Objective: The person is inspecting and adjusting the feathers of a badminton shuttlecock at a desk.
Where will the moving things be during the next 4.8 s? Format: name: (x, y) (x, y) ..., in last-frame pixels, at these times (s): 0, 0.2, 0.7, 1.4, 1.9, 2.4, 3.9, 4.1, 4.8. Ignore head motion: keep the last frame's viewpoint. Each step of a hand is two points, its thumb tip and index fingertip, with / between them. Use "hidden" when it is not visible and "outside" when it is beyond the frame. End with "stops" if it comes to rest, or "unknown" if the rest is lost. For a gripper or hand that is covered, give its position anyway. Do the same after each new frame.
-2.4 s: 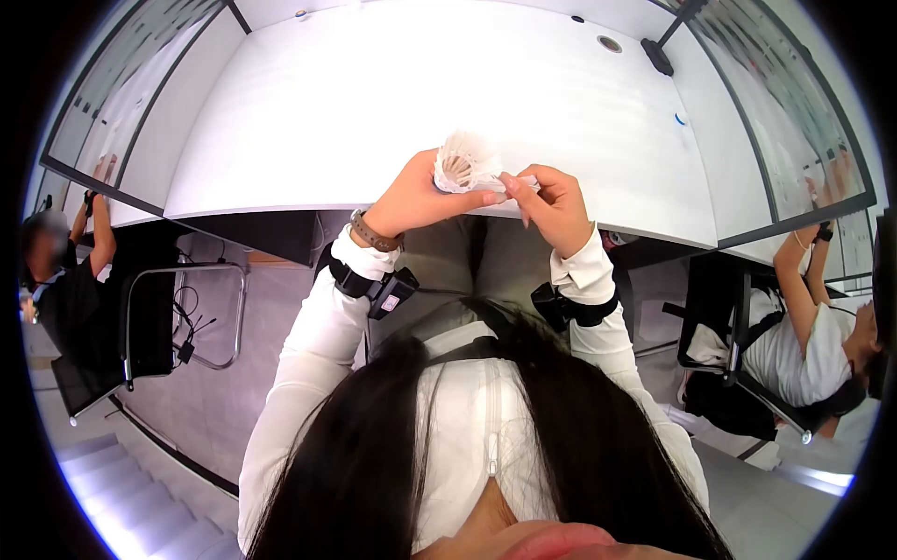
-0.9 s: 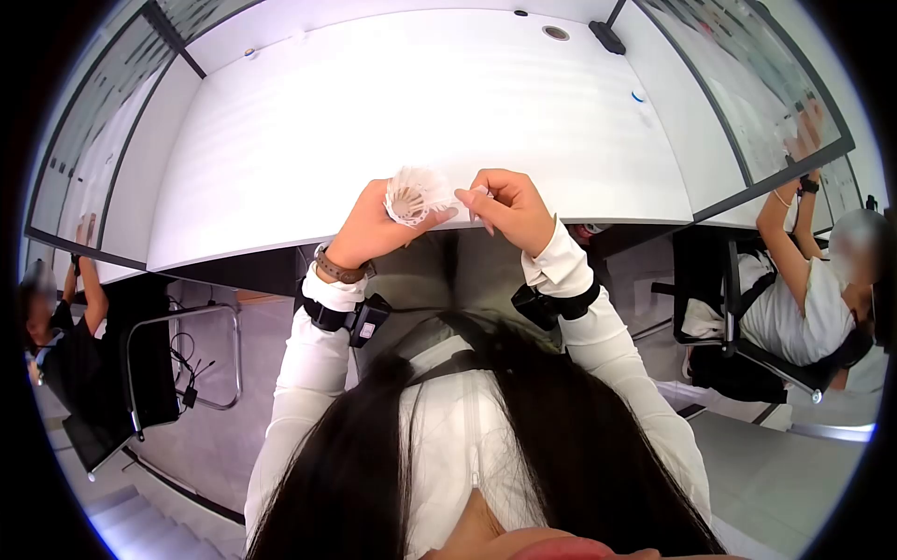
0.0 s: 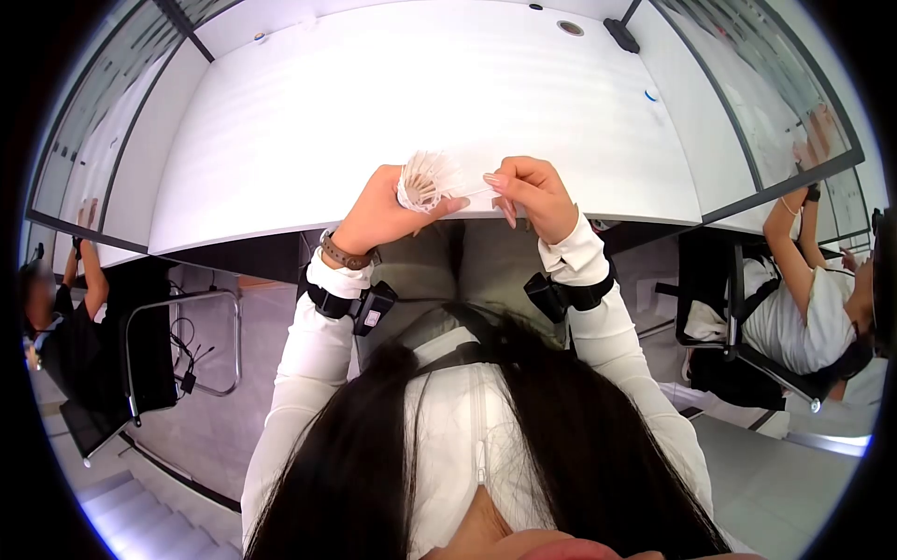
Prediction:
right hand: (490, 176)/(506, 202) (496, 172)/(508, 197) (490, 172)/(504, 197) (488, 171)/(507, 199) (493, 164)/(512, 195) (494, 167)/(510, 195) (499, 175)/(506, 199) (502, 173)/(508, 197) (504, 160)/(500, 176)

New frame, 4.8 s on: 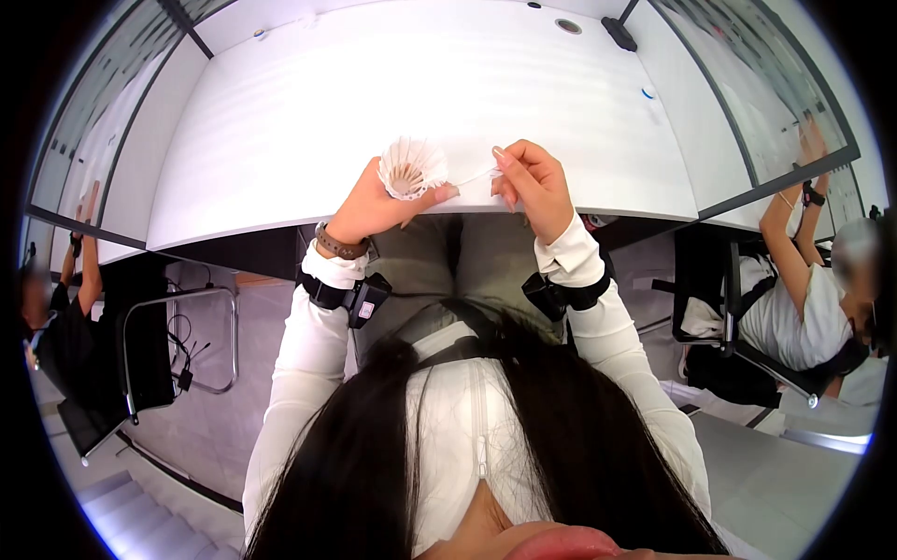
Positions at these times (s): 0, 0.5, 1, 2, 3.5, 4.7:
white feather shuttlecock with blue band: (409, 168) (406, 169) (416, 169) (411, 168) (442, 192) (441, 196)
single white feather: (488, 172) (491, 168) (492, 167) (499, 164) (484, 191) hidden
left hand: (448, 193)/(436, 182) (449, 191)/(436, 181) (449, 190)/(437, 186) (444, 185)/(444, 181) (445, 214)/(453, 187) (448, 216)/(448, 198)
right hand: (499, 154)/(495, 170) (499, 151)/(494, 168) (482, 166)/(478, 177) (488, 159)/(484, 173) (478, 193)/(490, 197) (471, 193)/(485, 199)

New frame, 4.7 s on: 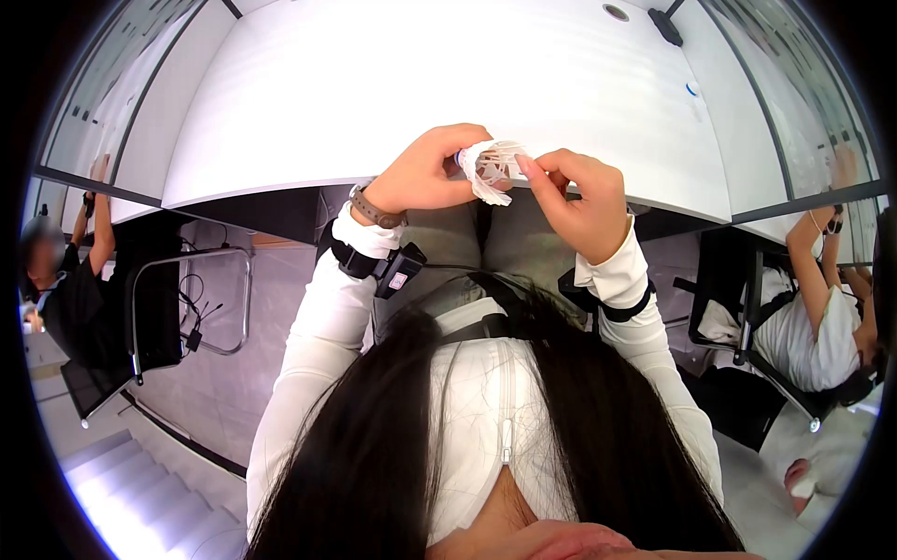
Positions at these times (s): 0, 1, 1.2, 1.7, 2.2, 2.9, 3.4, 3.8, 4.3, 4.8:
right hand: (525, 166)/(538, 174) (520, 163)/(521, 173) (524, 165)/(528, 172) (527, 169)/(533, 172) (534, 170)/(539, 168) (533, 175)/(529, 174) (535, 181)/(531, 179) (523, 183)/(525, 182) (524, 186)/(528, 197) (532, 188)/(529, 183)

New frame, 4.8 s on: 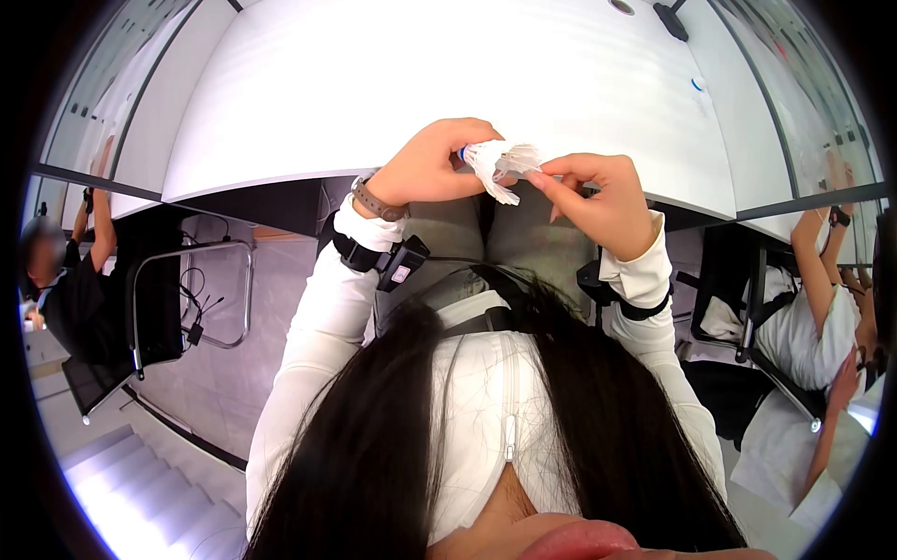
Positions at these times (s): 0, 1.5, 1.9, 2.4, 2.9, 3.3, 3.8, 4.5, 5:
left hand: (499, 182)/(497, 164) (501, 184)/(510, 153) (498, 189)/(513, 154) (496, 193)/(516, 162) (498, 196)/(511, 172) (498, 195)/(513, 171) (498, 197)/(515, 168) stops
right hand: (539, 181)/(536, 177) (531, 185)/(538, 179) (535, 160)/(536, 168) (538, 166)/(542, 172) (545, 167)/(551, 172) (546, 167)/(557, 180) (540, 169)/(543, 181) (544, 165)/(542, 174) (534, 169)/(535, 171)

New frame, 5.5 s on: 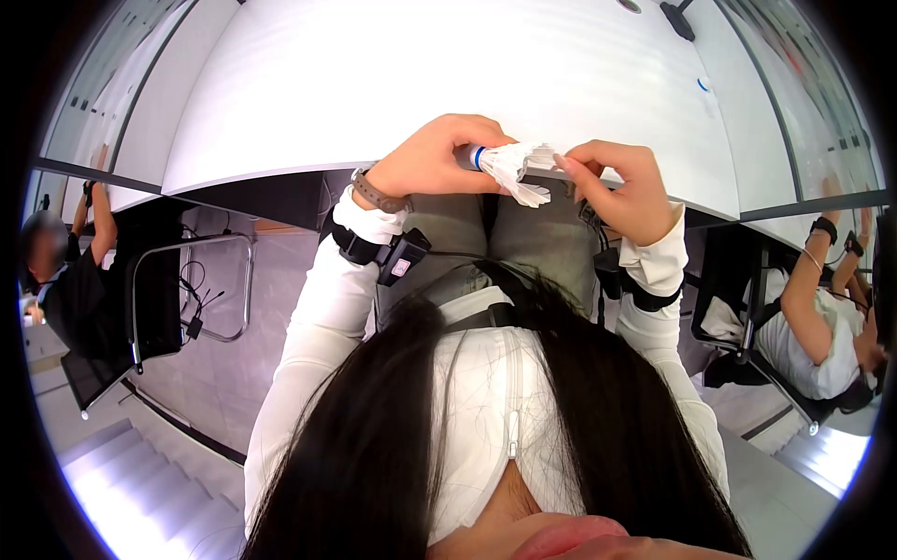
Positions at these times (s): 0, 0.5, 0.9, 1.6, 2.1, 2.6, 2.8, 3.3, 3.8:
left hand: (504, 191)/(521, 160) (495, 186)/(513, 161) (494, 180)/(517, 155) (489, 175)/(507, 160) (485, 173)/(500, 163) (480, 183)/(490, 172) (479, 181)/(491, 169) (478, 181)/(490, 170) (482, 174)/(495, 164)
right hand: (563, 166)/(563, 167) (542, 157)/(545, 156) (561, 160)/(571, 164) (534, 161)/(537, 171) (544, 164)/(543, 173) (521, 166)/(538, 183) (530, 164)/(534, 180) (535, 162)/(531, 155) (557, 154)/(540, 152)

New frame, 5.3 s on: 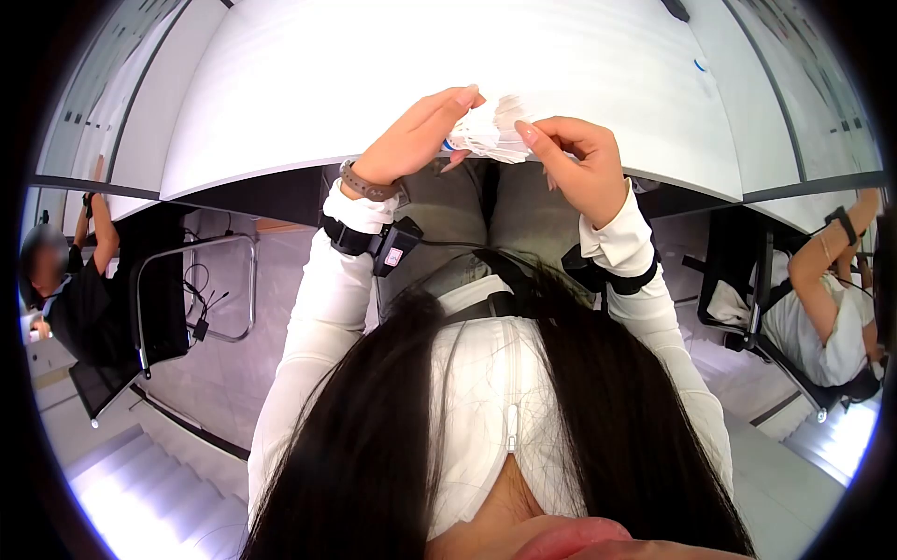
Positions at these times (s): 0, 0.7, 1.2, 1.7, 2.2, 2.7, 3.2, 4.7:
left hand: (469, 90)/(490, 119) (472, 89)/(487, 123) (485, 99)/(490, 134) stops
right hand: (524, 134)/(521, 142) (525, 138)/(527, 149) (525, 141)/(523, 143) (519, 140)/(518, 146) (554, 141)/(551, 123) (510, 142)/(507, 136) (529, 132)/(517, 126) (521, 140)/(513, 133)

